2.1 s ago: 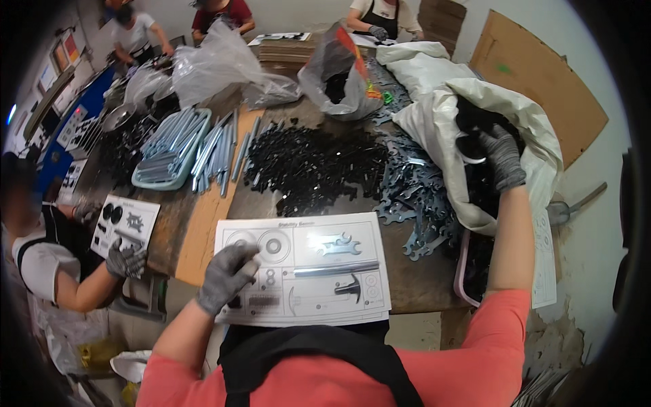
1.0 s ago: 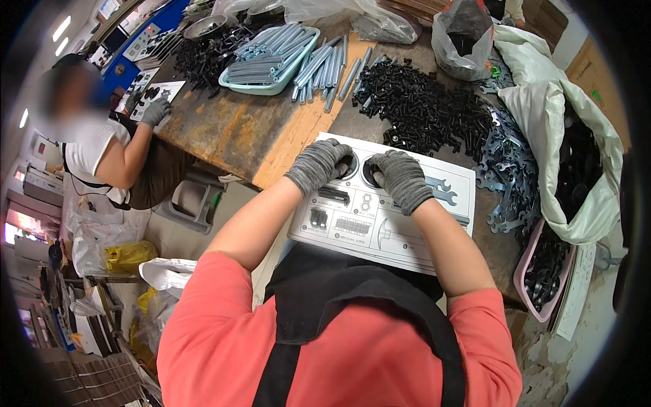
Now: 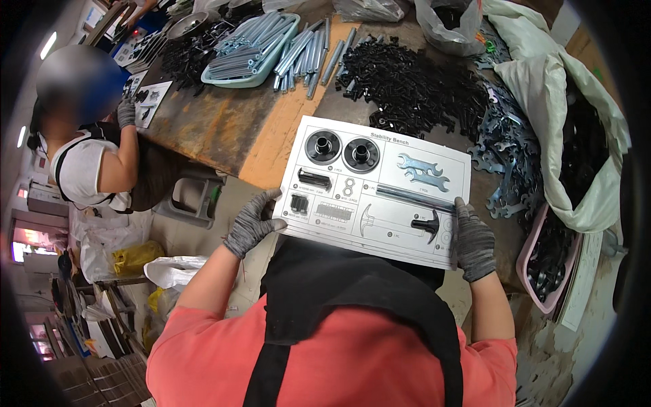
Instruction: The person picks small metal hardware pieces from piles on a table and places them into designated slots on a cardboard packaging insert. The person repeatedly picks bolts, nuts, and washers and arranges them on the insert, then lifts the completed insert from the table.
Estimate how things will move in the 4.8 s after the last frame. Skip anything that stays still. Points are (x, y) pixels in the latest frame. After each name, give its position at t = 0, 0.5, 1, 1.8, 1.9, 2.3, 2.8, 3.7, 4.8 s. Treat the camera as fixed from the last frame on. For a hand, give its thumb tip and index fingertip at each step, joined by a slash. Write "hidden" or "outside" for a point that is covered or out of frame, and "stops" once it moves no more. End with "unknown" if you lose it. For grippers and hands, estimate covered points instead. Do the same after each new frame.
white printed cardboard insert: (372, 191) (321, 183) (256, 168) (221, 141) (217, 141) (208, 135) stops
round black plastic disc: (323, 148) (269, 137) (208, 136) (188, 120) (184, 120) stops
round black plastic disc: (361, 155) (305, 144) (233, 136) (203, 120) (200, 119) (195, 117) stops
left hand: (286, 225)/(277, 193) (231, 197)/(239, 186) (223, 194)/(235, 181) (189, 163)/(195, 158) (187, 163)/(192, 161) (212, 119)/(201, 114) (315, 91)/(307, 86) (368, 199)/(369, 186) (276, 175)/(270, 154)
right hand: (463, 230)/(460, 201) (415, 223)/(405, 195) (329, 207)/(316, 174) (402, 211)/(396, 186) (412, 214)/(405, 189) (418, 219)/(415, 196) (478, 252)/(482, 236) (555, 248)/(562, 242) (409, 229)/(417, 210)

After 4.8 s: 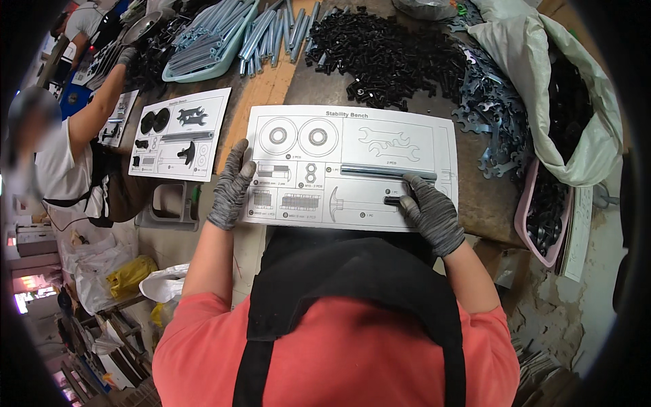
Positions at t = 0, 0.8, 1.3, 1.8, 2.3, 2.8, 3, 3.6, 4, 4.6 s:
white printed cardboard insert: (348, 168) (366, 168) stops
silver metal rods: (388, 173) (412, 172) stops
black T-shaped handle: (399, 201) (429, 199) stops
flat silver wrench: hidden hidden hidden hidden (409, 116) (390, 124) (392, 125) (357, 88) (398, 130) (405, 137)
flat silver wrench: hidden hidden hidden (498, 144) (438, 143) (414, 154) (415, 155) (413, 158) (416, 155) (412, 150)
left hand: (255, 164)/(245, 143) (286, 173)/(273, 150) (284, 170)/(271, 149) (320, 137)/(311, 108) (405, 111)/(403, 106) (364, 131)/(370, 115) (371, 135)/(371, 122) (341, 100)/(334, 98) (383, 129)/(383, 120) (380, 142)/(395, 134)
right hand: (403, 199)/(408, 178) (478, 126)/(473, 114) (477, 139)/(469, 128) (482, 117)/(482, 111) (446, 126)/(438, 124) (430, 155)/(430, 140) (426, 147)/(428, 136) (403, 104)/(394, 96) (429, 164)/(432, 148) (427, 156)/(433, 141)

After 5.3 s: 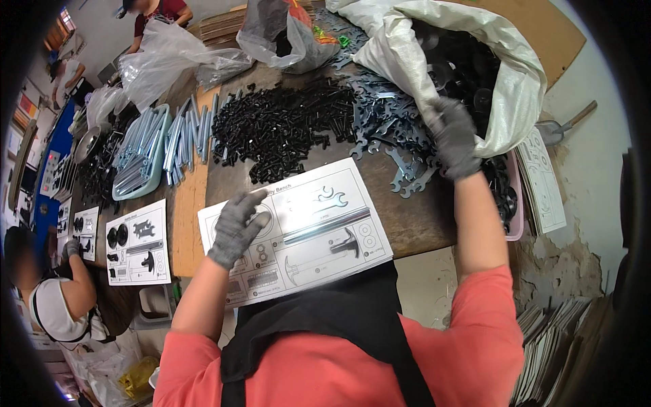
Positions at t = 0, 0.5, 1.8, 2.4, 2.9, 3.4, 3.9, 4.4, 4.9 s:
round black plastic disc: hidden hidden (225, 205) (220, 219) (228, 231) (232, 230) (225, 231) stops
left hand: (268, 218)/(264, 195) (243, 249)/(240, 231) (227, 205)/(219, 183) (219, 223)/(212, 207) (231, 236)/(229, 218) (235, 233)/(231, 214) (227, 231)/(217, 209) (219, 238)/(212, 224) (221, 240)/(214, 225)
right hand: (419, 116)/(422, 108) (437, 78)/(445, 81) (428, 150)/(430, 140) (452, 111)/(453, 97) (410, 89)/(408, 74) (264, 226)/(254, 209) (280, 196)/(273, 179) (334, 115)/(321, 108) (323, 113)/(324, 107)

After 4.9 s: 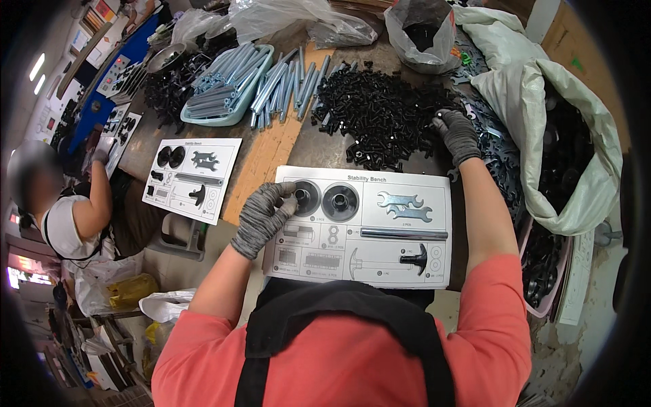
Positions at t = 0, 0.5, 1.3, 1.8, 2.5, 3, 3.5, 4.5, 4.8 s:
long black bolts: (439, 117) (319, 213) hidden hidden (297, 229) stops
short black bolts: hidden hidden hidden hidden hidden hidden (357, 145) (316, 219) (301, 245)
left hand: (294, 206)/(291, 188) (306, 215)/(312, 196) (279, 230)/(273, 228) (290, 230)/(284, 228) (291, 232)/(293, 218) (295, 234)/(293, 213) (348, 158)/(357, 145) (297, 255)/(291, 241) (302, 258)/(302, 235)
right hand: (433, 122)/(435, 116) (337, 213)/(331, 210) (329, 248)/(331, 236) (318, 240)/(323, 233) (320, 235)/(320, 220) (328, 231)/(328, 211) (356, 158)/(361, 146) (335, 200)/(331, 192) (310, 250)/(308, 243)

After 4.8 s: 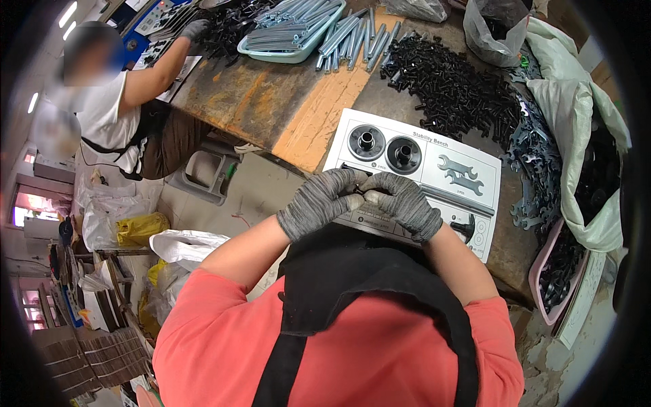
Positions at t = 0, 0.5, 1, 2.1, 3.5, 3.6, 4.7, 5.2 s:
white printed cardboard insert: (411, 183) (411, 183) (411, 183) (411, 183) (370, 178) (356, 172) (244, 119) (257, 115)
silver metal rods: (456, 199) (456, 199) (456, 199) (456, 199) (417, 192) (403, 187) (264, 120) (249, 115)
black T-shaped handle: (465, 228) (465, 228) (465, 228) hidden (424, 223) (411, 217) (261, 138) (241, 134)
flat silver wrench: (458, 167) (458, 167) (458, 167) (458, 167) (422, 159) (410, 153) (272, 96) (258, 95)
flat silver wrench: (464, 182) (464, 182) (464, 182) (464, 182) (429, 174) (417, 169) (276, 106) (257, 104)
round black plastic disc: (366, 142) (366, 142) (366, 142) (366, 142) (328, 127) (315, 123) (215, 90) (220, 89)
round black plastic disc: (403, 155) (403, 155) (403, 155) (403, 155) (365, 141) (352, 136) (232, 92) (230, 93)
long black bolts: (356, 170) (356, 170) (356, 170) (356, 170) (313, 157) (299, 151) (202, 108) hidden
short black bolts: (359, 190) (347, 199) (349, 200) (344, 201) (299, 179) (285, 172) (192, 123) hidden
left hand: (360, 202)/(362, 179) (332, 200)/(341, 188) (343, 216)/(347, 194) (345, 214)/(346, 191) (266, 175)/(273, 164) (250, 170)/(265, 160) (206, 134)/(215, 127) (202, 92)/(201, 81)
right hand: (367, 196)/(364, 190) (360, 214)/(362, 206) (354, 210)/(364, 204) (458, 206)/(458, 192) (468, 224)/(466, 200) (456, 221)/(454, 197) (412, 223)/(410, 204) (428, 337)/(432, 330)

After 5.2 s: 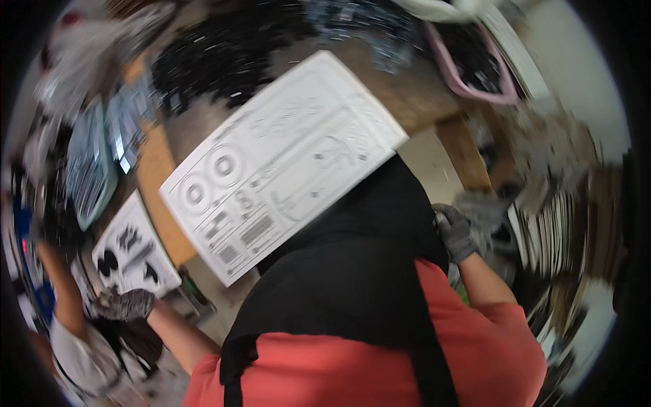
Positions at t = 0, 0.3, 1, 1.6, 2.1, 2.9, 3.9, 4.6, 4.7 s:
round black plastic disc: hidden hidden (406, 222) (406, 222) (406, 222) (395, 226) (397, 231) (441, 197) (480, 177)
left hand: (99, 286)/(90, 279) (111, 205)/(94, 193) (397, 128)/(413, 115) (400, 114)/(405, 103) (345, 107)/(344, 80) (419, 49)/(415, 29) (403, 77)/(400, 59) (441, 150)/(446, 129) (445, 179)/(459, 153)
right hand: (438, 220)/(434, 212) (415, 274)/(412, 270) (389, 279)/(383, 281) (411, 250)/(408, 252) (392, 233)/(399, 238) (386, 229)/(390, 234) (389, 232)/(387, 239) (443, 195)/(443, 200) (476, 179)/(474, 180)

